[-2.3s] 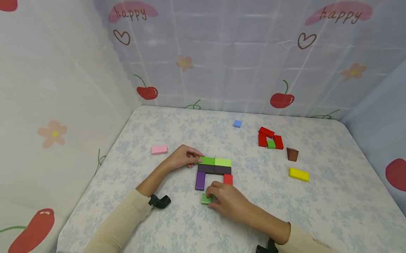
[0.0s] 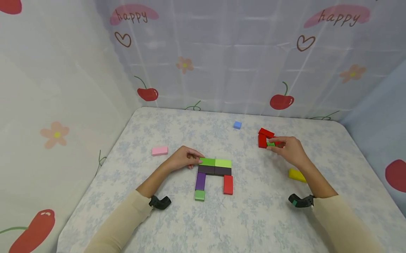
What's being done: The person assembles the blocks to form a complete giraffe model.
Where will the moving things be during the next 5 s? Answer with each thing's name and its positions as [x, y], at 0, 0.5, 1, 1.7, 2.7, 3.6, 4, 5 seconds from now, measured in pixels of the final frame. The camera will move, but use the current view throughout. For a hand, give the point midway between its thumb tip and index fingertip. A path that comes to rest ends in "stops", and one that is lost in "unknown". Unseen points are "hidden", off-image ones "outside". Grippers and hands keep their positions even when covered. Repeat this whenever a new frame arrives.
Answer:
small green square block: [271, 145] [271, 146] [268, 146] [251, 174] [239, 200] [230, 199] [230, 199] [227, 198]
right hand: [270, 145] [273, 146] [272, 147] [255, 176] [243, 204] [234, 204] [233, 203] [231, 202]

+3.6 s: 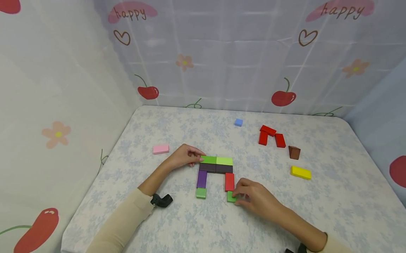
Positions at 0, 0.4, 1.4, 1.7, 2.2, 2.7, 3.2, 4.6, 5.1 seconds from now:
yellow rectangular block: [301, 173] [301, 173] [301, 173] [301, 173] [300, 173] [292, 174] [288, 173] [238, 162] [238, 162]
right hand: [235, 202] [234, 201] [232, 200] [255, 179] [303, 173] [293, 174] [287, 174] [240, 165] [240, 166]

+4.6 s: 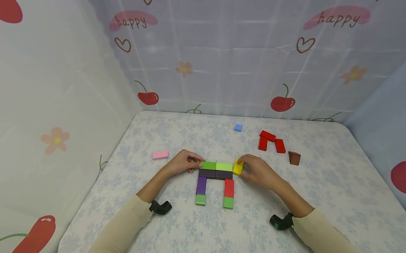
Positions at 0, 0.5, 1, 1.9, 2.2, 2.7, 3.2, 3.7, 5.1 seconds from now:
red rectangular block: [263, 143] [263, 143] [263, 143] [262, 144] [261, 145] [248, 151] [245, 153] stops
right hand: [240, 170] [240, 171] [249, 154] [263, 144] [262, 147] [251, 153] [249, 151] [245, 151] [279, 146]

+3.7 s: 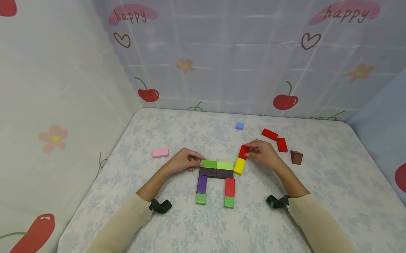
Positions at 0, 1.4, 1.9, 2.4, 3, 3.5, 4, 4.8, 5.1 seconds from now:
red rectangular block: [282, 145] [282, 145] [279, 142] [261, 138] [254, 140] [249, 139] stops
right hand: [246, 150] [282, 145] [279, 142] [262, 139] [255, 140] [252, 138] [250, 139] [266, 128] [271, 135]

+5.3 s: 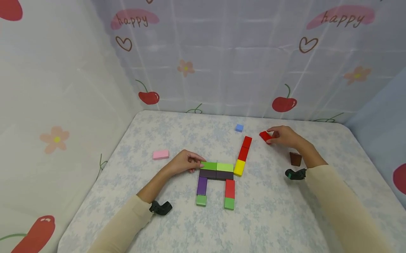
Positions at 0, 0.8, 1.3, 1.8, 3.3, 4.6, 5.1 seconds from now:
red rectangular block: [266, 137] [259, 133] [254, 132] [251, 131] stops
small blue square block: [239, 128] [239, 128] [239, 128] [239, 128] [239, 128] [254, 124] [255, 125]
right hand: [268, 137] [262, 134] [257, 130] [253, 130] [244, 126] [258, 124] [260, 124]

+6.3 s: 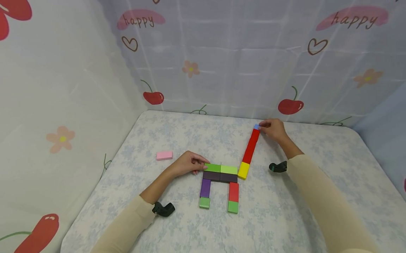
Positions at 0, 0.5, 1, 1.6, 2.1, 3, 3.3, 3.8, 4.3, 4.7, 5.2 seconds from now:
brown trapezoid block: hidden [301, 162] [301, 162] [301, 162] [301, 163] [300, 156] [300, 155] [286, 140] [277, 131] [273, 130] [271, 129]
right hand: [261, 126] [274, 121] [285, 129] [303, 145] [304, 160] [301, 152] [303, 155] [289, 142] [280, 132] [276, 130] [274, 129]

